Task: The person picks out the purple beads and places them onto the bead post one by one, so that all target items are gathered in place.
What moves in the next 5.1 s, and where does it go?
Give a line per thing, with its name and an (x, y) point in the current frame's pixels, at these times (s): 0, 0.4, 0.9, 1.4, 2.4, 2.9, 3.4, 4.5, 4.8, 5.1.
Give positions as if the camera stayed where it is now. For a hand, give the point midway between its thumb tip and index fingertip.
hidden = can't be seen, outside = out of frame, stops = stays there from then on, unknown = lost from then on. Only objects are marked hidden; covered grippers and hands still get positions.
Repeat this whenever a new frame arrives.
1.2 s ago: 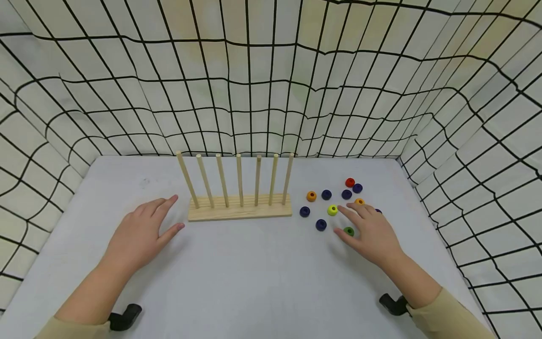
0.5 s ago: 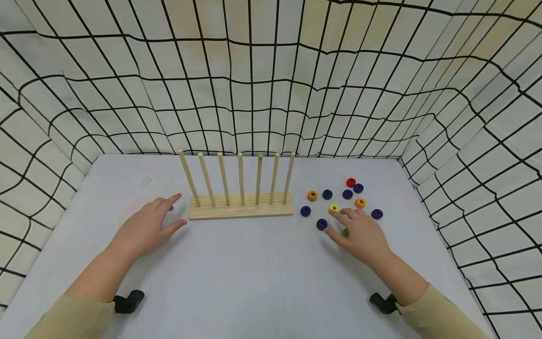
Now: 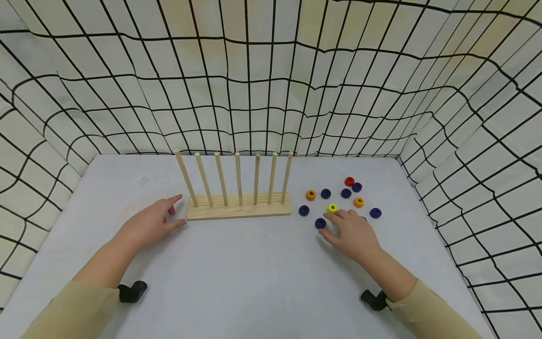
purple bead: (320, 223) (320, 223) (320, 223) (320, 223) (321, 215) (321, 206) (320, 199) (307, 182) (307, 174) (305, 167)
right hand: (310, 223) (309, 224) (309, 224) (309, 223) (310, 215) (311, 207) (309, 200) (296, 182) (296, 175) (294, 168)

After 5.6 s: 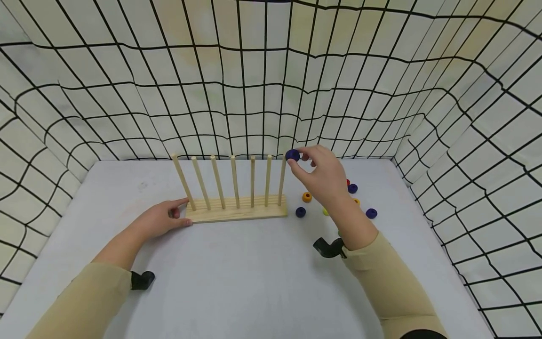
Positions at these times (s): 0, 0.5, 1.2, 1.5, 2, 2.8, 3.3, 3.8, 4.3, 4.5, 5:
purple bead: (292, 155) (289, 154) (285, 156) (285, 156) (286, 156) (279, 203) stops
right hand: (282, 157) (278, 155) (274, 157) (274, 157) (274, 157) (277, 158) (286, 164) (293, 175) (295, 185) (294, 190) (293, 201)

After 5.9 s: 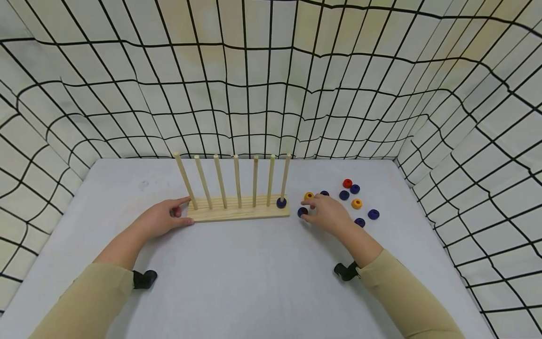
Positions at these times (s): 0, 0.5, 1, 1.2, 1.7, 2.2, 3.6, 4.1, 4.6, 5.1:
purple bead: (302, 213) (303, 212) (303, 212) (303, 209) (303, 206) (305, 200) (305, 182) (306, 174) (307, 164) (303, 157)
right hand: (291, 211) (292, 214) (292, 213) (292, 211) (293, 207) (294, 202) (294, 183) (295, 176) (296, 166) (293, 159)

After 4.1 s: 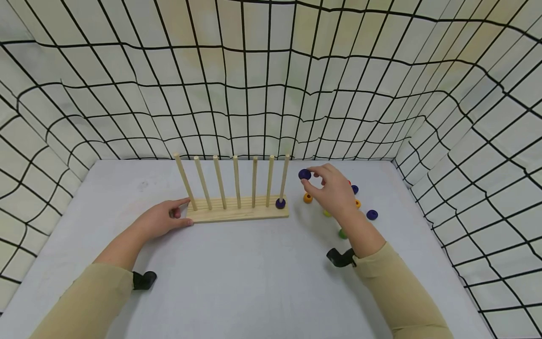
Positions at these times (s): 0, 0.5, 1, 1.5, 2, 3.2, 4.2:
purple bead: (305, 174) (306, 164) (302, 158) (292, 155) (290, 154) (288, 157) (282, 199)
right hand: (293, 176) (295, 167) (292, 160) (282, 157) stops

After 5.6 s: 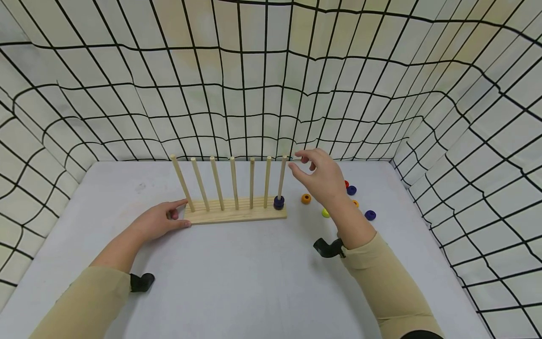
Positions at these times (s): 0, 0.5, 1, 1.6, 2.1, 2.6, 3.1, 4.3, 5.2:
right hand: (281, 161) (286, 162) (292, 166) (299, 170) (310, 174) (319, 182) (324, 194) (344, 226) (347, 241)

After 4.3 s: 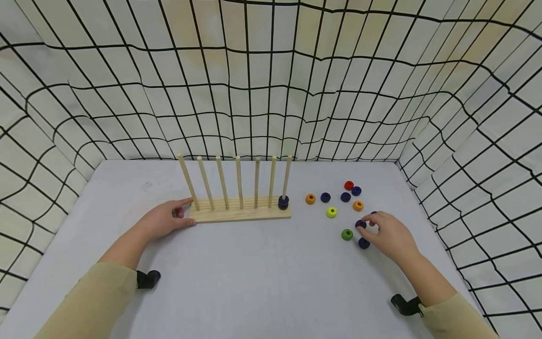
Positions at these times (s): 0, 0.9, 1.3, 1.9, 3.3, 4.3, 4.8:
purple bead: (363, 243) (363, 243) (364, 242) (364, 241) (351, 227) (336, 214) (331, 209)
right hand: (349, 226) (351, 242) (351, 245) (353, 243) (340, 230) (325, 217) (319, 212)

